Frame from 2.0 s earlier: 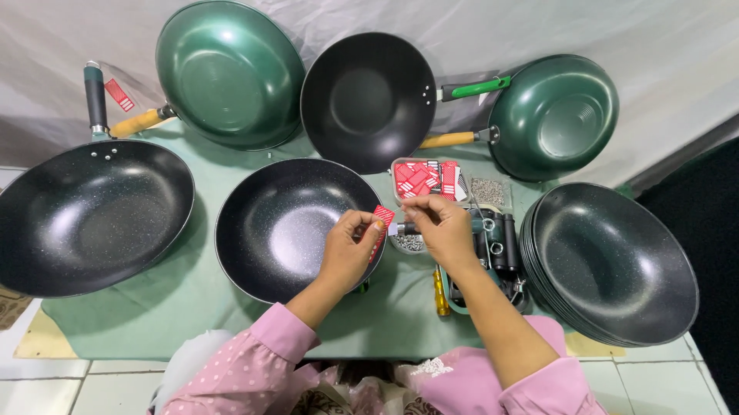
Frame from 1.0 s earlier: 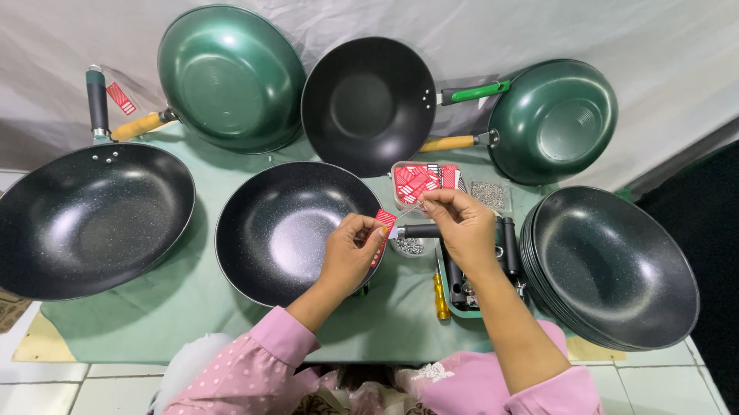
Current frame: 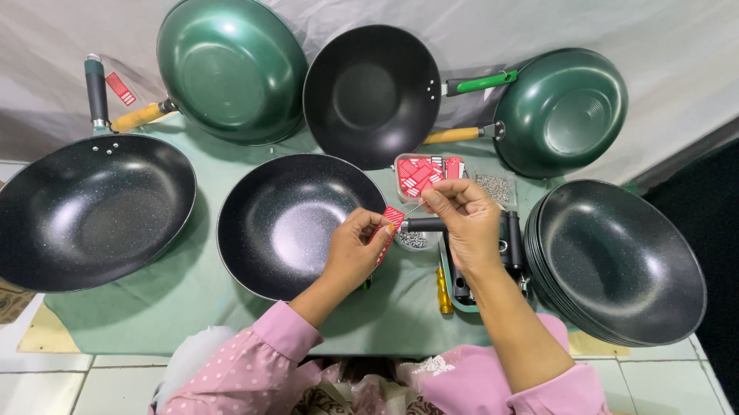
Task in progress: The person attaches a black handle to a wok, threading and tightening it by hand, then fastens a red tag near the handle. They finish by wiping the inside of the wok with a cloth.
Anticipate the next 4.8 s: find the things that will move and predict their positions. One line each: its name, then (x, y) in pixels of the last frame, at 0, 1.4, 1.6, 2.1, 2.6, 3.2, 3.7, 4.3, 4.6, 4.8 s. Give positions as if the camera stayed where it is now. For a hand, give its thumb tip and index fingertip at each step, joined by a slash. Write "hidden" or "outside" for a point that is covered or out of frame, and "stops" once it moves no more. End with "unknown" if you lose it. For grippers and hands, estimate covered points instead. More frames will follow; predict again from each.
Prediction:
left hand: (392, 230)/(390, 229) (387, 229)/(393, 230) (391, 231)/(394, 231) (395, 235)/(394, 231) (395, 236)/(395, 232) (395, 237)/(394, 233) (389, 231)/(389, 228) (387, 228)/(391, 222) (386, 225)/(384, 206) (385, 224)/(386, 204)
right hand: (427, 194)/(434, 188) (435, 193)/(436, 180) (435, 193)/(436, 182) (434, 192)/(439, 187) (435, 194)/(438, 180) (435, 192)/(446, 182) (419, 201)/(412, 197) (398, 224)/(401, 220) (403, 223)/(404, 221) (405, 219)/(405, 218)

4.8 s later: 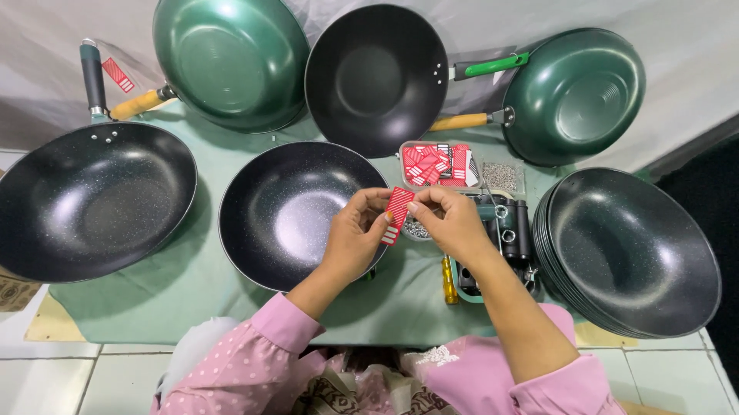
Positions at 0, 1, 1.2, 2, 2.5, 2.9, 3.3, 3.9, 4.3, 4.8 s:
red paper tag: (396, 216) (401, 228) (401, 229) (404, 231) (404, 232) (404, 231) (403, 221) (396, 218) (394, 230) (391, 240)
thin clear tag string: hidden (418, 200) (417, 204) (416, 207) (415, 208) (414, 209) (406, 208) (404, 200) (402, 208) (400, 211)
left hand: (391, 216)/(393, 195) (400, 217)/(408, 210) (400, 217)/(409, 210) (402, 220)/(410, 212) (402, 220)/(410, 211) (403, 223)/(409, 209) (414, 238)/(407, 203) (410, 232)/(398, 199) (393, 217)/(394, 202) (388, 211)/(396, 213)
right hand: (412, 210)/(412, 210) (424, 197)/(423, 203) (421, 199)/(420, 204) (420, 203)/(420, 205) (419, 204)/(421, 206) (419, 206)/(421, 208) (413, 210)/(414, 211) (406, 205)/(404, 205) (406, 212)/(401, 213) (404, 212)/(397, 219)

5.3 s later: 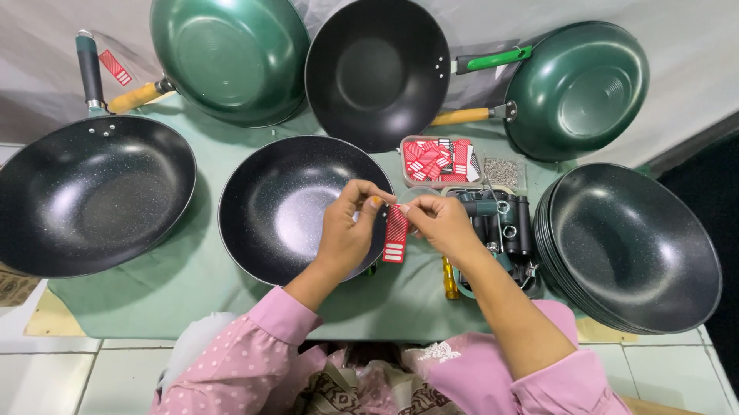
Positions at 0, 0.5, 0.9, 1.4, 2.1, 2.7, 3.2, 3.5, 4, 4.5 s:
red paper tag: (395, 234) (388, 197) (401, 191) (409, 222) (412, 223) (463, 239) (493, 240) (495, 232) (495, 215) hidden
thin clear tag string: (396, 204) (397, 192) (403, 194) (405, 201) (411, 214) (473, 225) (499, 223) (503, 212) (502, 208) hidden
left hand: (375, 195)/(382, 200) (355, 184)/(357, 184) (374, 192)/(376, 193) (390, 203)/(391, 206) (402, 208)/(402, 207) (465, 226)/(464, 221) (492, 225)/(498, 222) (497, 214)/(505, 209) (498, 201)/(502, 200) (505, 203)/(505, 203)
right hand: (407, 210)/(402, 217) (413, 195)/(409, 186) (421, 186)/(424, 175) (418, 192)/(422, 183) (436, 202)/(439, 198) (481, 216)/(481, 210) (506, 219)/(507, 214) (505, 213)/(512, 206) (501, 210)/(508, 200) (501, 212)/(511, 195)

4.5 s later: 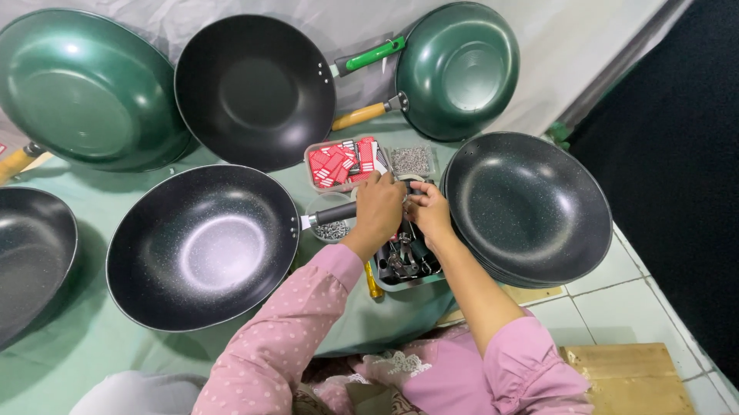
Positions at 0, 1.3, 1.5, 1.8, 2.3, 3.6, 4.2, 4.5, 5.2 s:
left hand: (400, 196)/(400, 196) (401, 198)/(399, 193) (399, 195)/(396, 196) (396, 195)/(395, 193) (393, 196)/(394, 192) (390, 198)/(393, 185) stops
right hand: (405, 204)/(412, 186) (401, 201)/(411, 183) (400, 201)/(404, 187) (400, 196)/(396, 191) stops

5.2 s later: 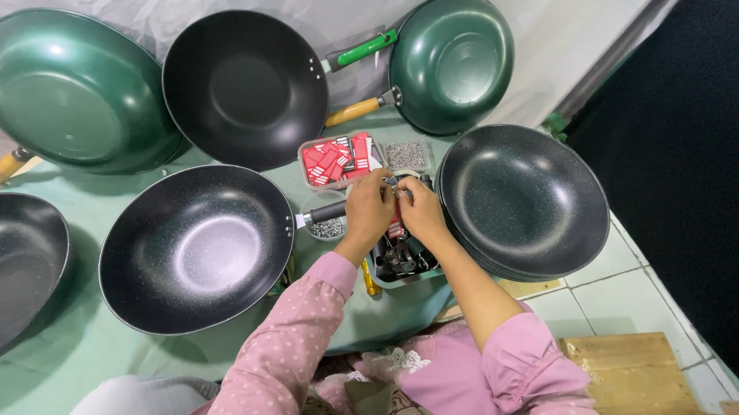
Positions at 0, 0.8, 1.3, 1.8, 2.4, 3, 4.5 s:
red paper tag: (395, 220) (400, 219) (402, 225) (407, 233) (383, 239) (368, 245) (283, 277)
thin clear tag string: (395, 190) (398, 192) (397, 200) (397, 203) (397, 208) (398, 210) hidden
left hand: (388, 192)/(391, 177) (394, 193)/(393, 191) (392, 191)/(389, 191) (388, 194)/(387, 182) (386, 239)/(383, 230) (377, 253)/(378, 246) (289, 252)/(294, 243)
right hand: (400, 195)/(395, 192) (406, 186)/(400, 188) (395, 206)/(397, 184) (398, 222)/(402, 189) (396, 206)/(404, 195) (396, 208)/(402, 196) (332, 187)/(332, 172)

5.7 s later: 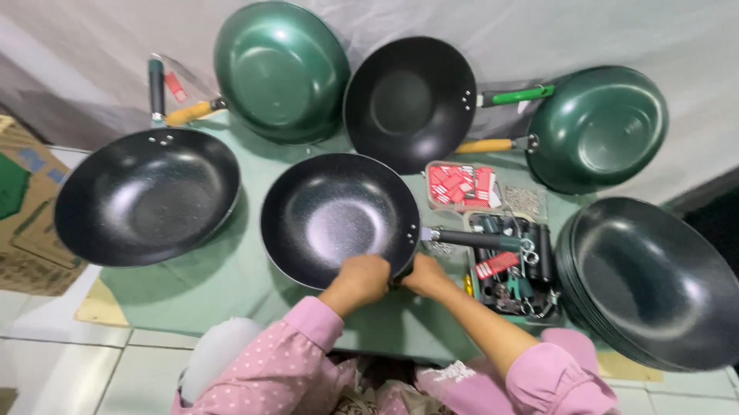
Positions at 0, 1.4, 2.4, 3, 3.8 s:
green patterned cloth: (396, 282) (438, 266) (367, 199) (381, 237) (333, 269)
left hand: (381, 289)/(373, 279) (399, 285)/(390, 267) (372, 204)/(365, 195) (385, 252)/(394, 246) (331, 242)/(332, 247)
right hand: (399, 281)/(408, 266) (451, 273)/(449, 254) (456, 241)/(462, 223) (466, 253)/(464, 236) (463, 250)/(457, 236)

